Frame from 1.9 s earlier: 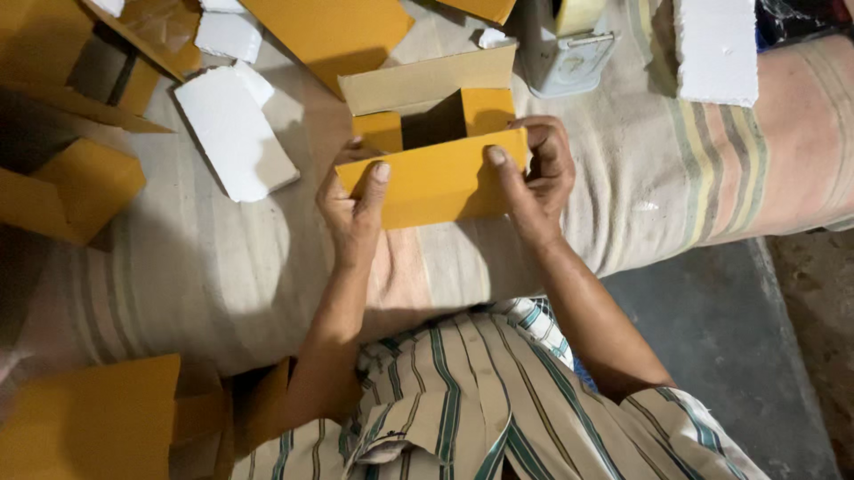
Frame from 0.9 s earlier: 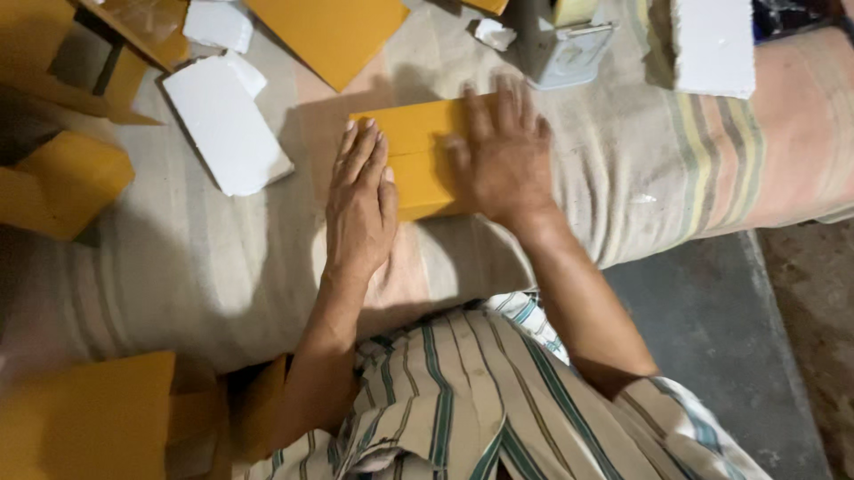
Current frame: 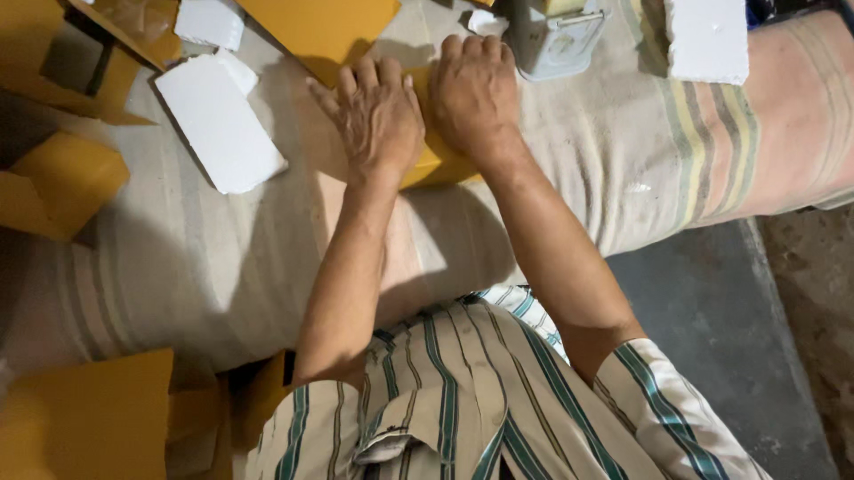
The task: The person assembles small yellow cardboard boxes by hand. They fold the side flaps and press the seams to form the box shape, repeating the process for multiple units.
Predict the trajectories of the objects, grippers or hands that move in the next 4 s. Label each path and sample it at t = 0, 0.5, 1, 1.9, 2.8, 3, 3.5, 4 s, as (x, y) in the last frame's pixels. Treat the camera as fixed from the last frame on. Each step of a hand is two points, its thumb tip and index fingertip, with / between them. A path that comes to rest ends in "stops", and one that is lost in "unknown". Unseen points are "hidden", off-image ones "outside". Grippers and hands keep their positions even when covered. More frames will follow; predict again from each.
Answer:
left hand: (408, 84)/(394, 75) (404, 56)/(395, 77) (401, 67)/(394, 72) (402, 74)/(406, 64) (412, 117)/(405, 75) (421, 182)/(414, 109) (419, 184)/(405, 104) (427, 145)/(403, 100)
right hand: (432, 68)/(452, 55) (428, 60)/(449, 69) (417, 74)/(429, 72) (414, 77)/(423, 65) (423, 157)/(441, 70) (440, 188)/(440, 77) (452, 181)/(450, 81) (456, 152)/(456, 92)

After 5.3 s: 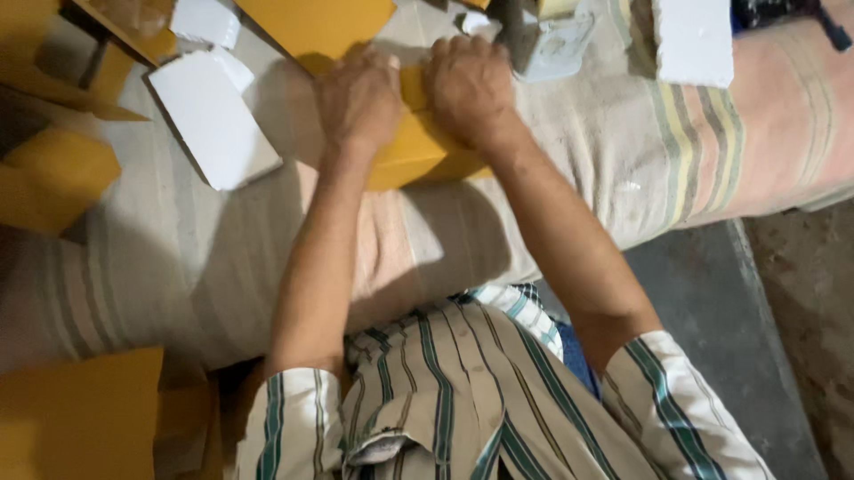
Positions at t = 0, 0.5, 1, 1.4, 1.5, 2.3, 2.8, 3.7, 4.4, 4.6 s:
small yellow cardboard box: (416, 123) (418, 121) (412, 112) (413, 148) (411, 147) (417, 142) (407, 149) (416, 150) (407, 151) (417, 148)
left hand: (389, 55)/(375, 49) (370, 72)/(348, 68) (361, 120)/(342, 88) (397, 219)/(388, 170) (393, 198)/(382, 171) (353, 149)/(347, 116) (358, 151)/(342, 114) (447, 96)/(438, 98) (380, 104)/(378, 105) (395, 162)/(388, 107)
right hand: (435, 67)/(450, 55) (453, 62)/(471, 48) (472, 88)/(500, 33) (477, 192)/(468, 143) (472, 169)/(470, 142) (376, 143)/(387, 102) (434, 110)/(452, 74) (458, 111)/(466, 100) (409, 107)/(421, 106) (428, 126)/(455, 82)

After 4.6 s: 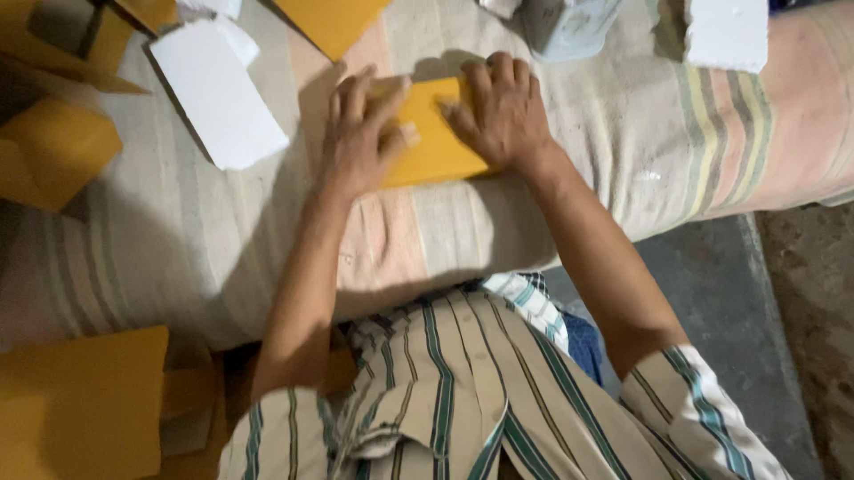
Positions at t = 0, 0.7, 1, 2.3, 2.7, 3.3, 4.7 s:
left hand: (404, 145)/(398, 87) (415, 132)/(389, 88) (401, 99)/(362, 71) (354, 140)/(343, 119) (385, 130)/(351, 107) (399, 122)/(377, 100) (402, 121)/(372, 102)
right hand: (440, 108)/(469, 62) (435, 134)/(465, 72) (459, 107)/(471, 65) (365, 147)/(368, 95) (442, 114)/(482, 69) (452, 114)/(468, 86) (448, 110)/(466, 86)

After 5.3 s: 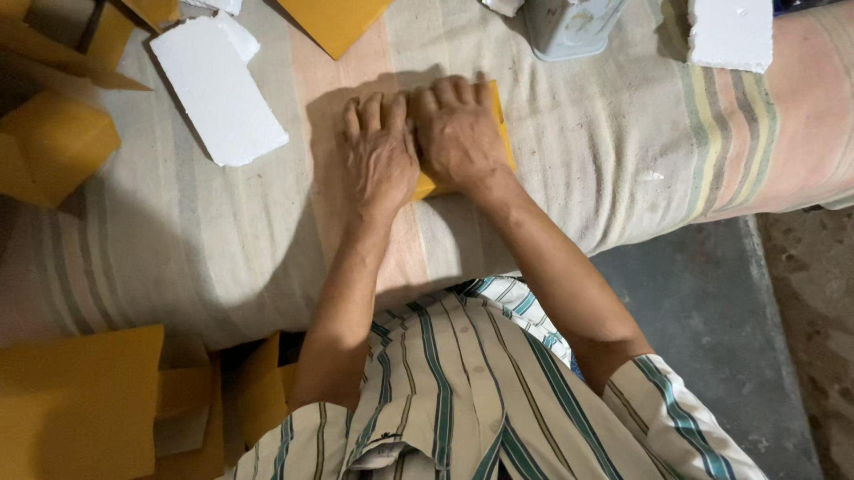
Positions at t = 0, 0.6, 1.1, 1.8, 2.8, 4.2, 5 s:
small yellow cardboard box: (430, 143) (429, 145) (430, 128) (429, 106) (423, 139) (425, 123) (417, 124)
left hand: (410, 124)/(398, 92) (390, 137)/(345, 103) (380, 130)/(340, 112) (375, 138)/(352, 97) (409, 91)/(401, 89) (423, 187)/(397, 116) (390, 108)/(345, 99)
right hand: (418, 121)/(429, 91) (463, 129)/(502, 75) (476, 108)/(511, 78) (498, 125)/(487, 71) (415, 85)/(429, 94) (470, 170)/(469, 106) (488, 110)/(485, 71)

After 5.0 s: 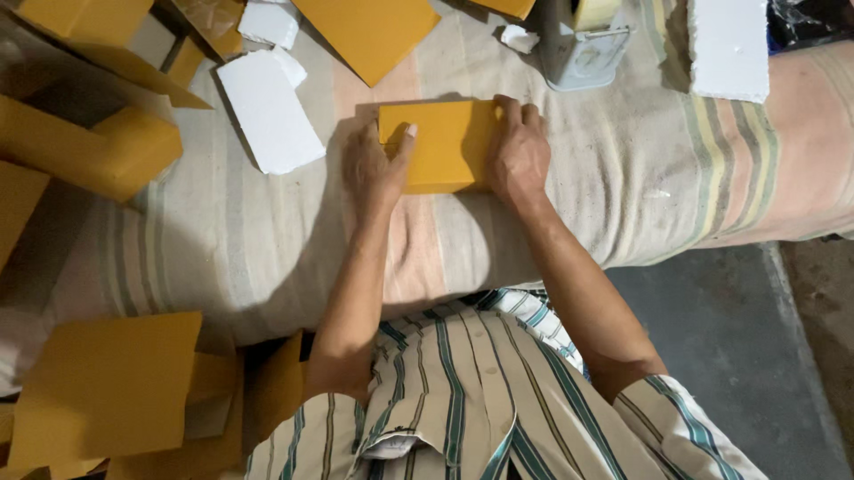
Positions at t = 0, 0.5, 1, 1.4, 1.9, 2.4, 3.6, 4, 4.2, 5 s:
small yellow cardboard box: (438, 145) (419, 173) hidden hidden hidden hidden hidden hidden hidden hidden
small yellow cardboard box: (367, 29) (367, 29) (367, 29) outside (363, 30) (488, 152) (448, 138) (455, 129) (449, 124) (463, 130)
left hand: (414, 131)/(374, 123) (331, 171)/(305, 123) outside (359, 35)/(355, 52) (315, 85)/(303, 77) (361, 143)/(367, 129) (386, 177)/(349, 136) (395, 174)/(361, 133) (408, 162)/(384, 129) (418, 143)/(362, 96)
right hand: (503, 133)/(501, 99) (565, 136)/(540, 110) (493, 157)/(488, 142) (475, 165)/(480, 150) (485, 154)/(488, 139) (579, 141)/(597, 101) (503, 157)/(543, 84) (500, 84)/(496, 77) (501, 72)/(502, 45) (536, 148)/(557, 105)

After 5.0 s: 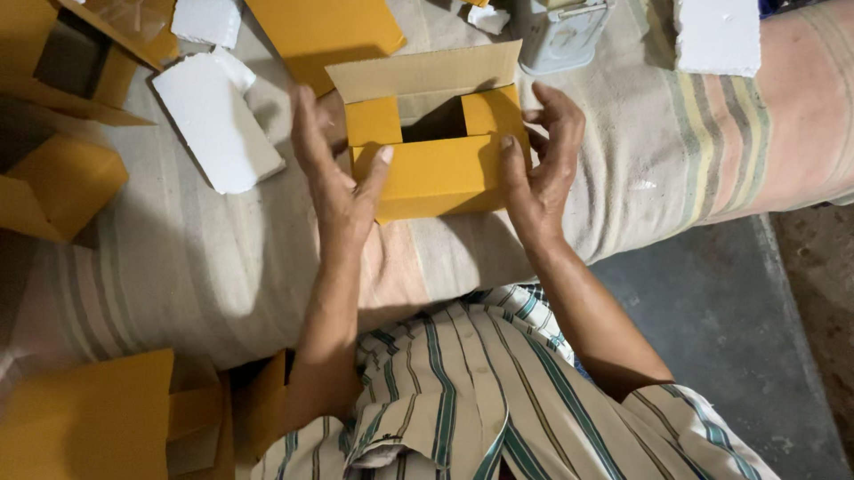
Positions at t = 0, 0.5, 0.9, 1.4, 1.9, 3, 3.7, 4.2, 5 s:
small yellow cardboard box: (434, 140) (436, 150) (427, 155) (441, 154) (431, 154) (436, 154) (425, 126) (433, 91) (418, 131)
left hand: (388, 147)/(321, 103) (372, 161)/(368, 122) (384, 168)/(369, 133) (425, 95)/(408, 97) (401, 100)/(394, 96) (430, 219)/(408, 135) (335, 94)/(372, 95) (331, 80)/(354, 52) (364, 126)/(347, 98)
right hand: (516, 145)/(535, 98) (403, 141)/(422, 75) (417, 143)/(444, 77) (462, 137)/(476, 81) (419, 122)/(430, 105) (460, 176)/(459, 118) (504, 193)/(517, 53) (516, 67)/(518, 52) (472, 88)/(482, 70)

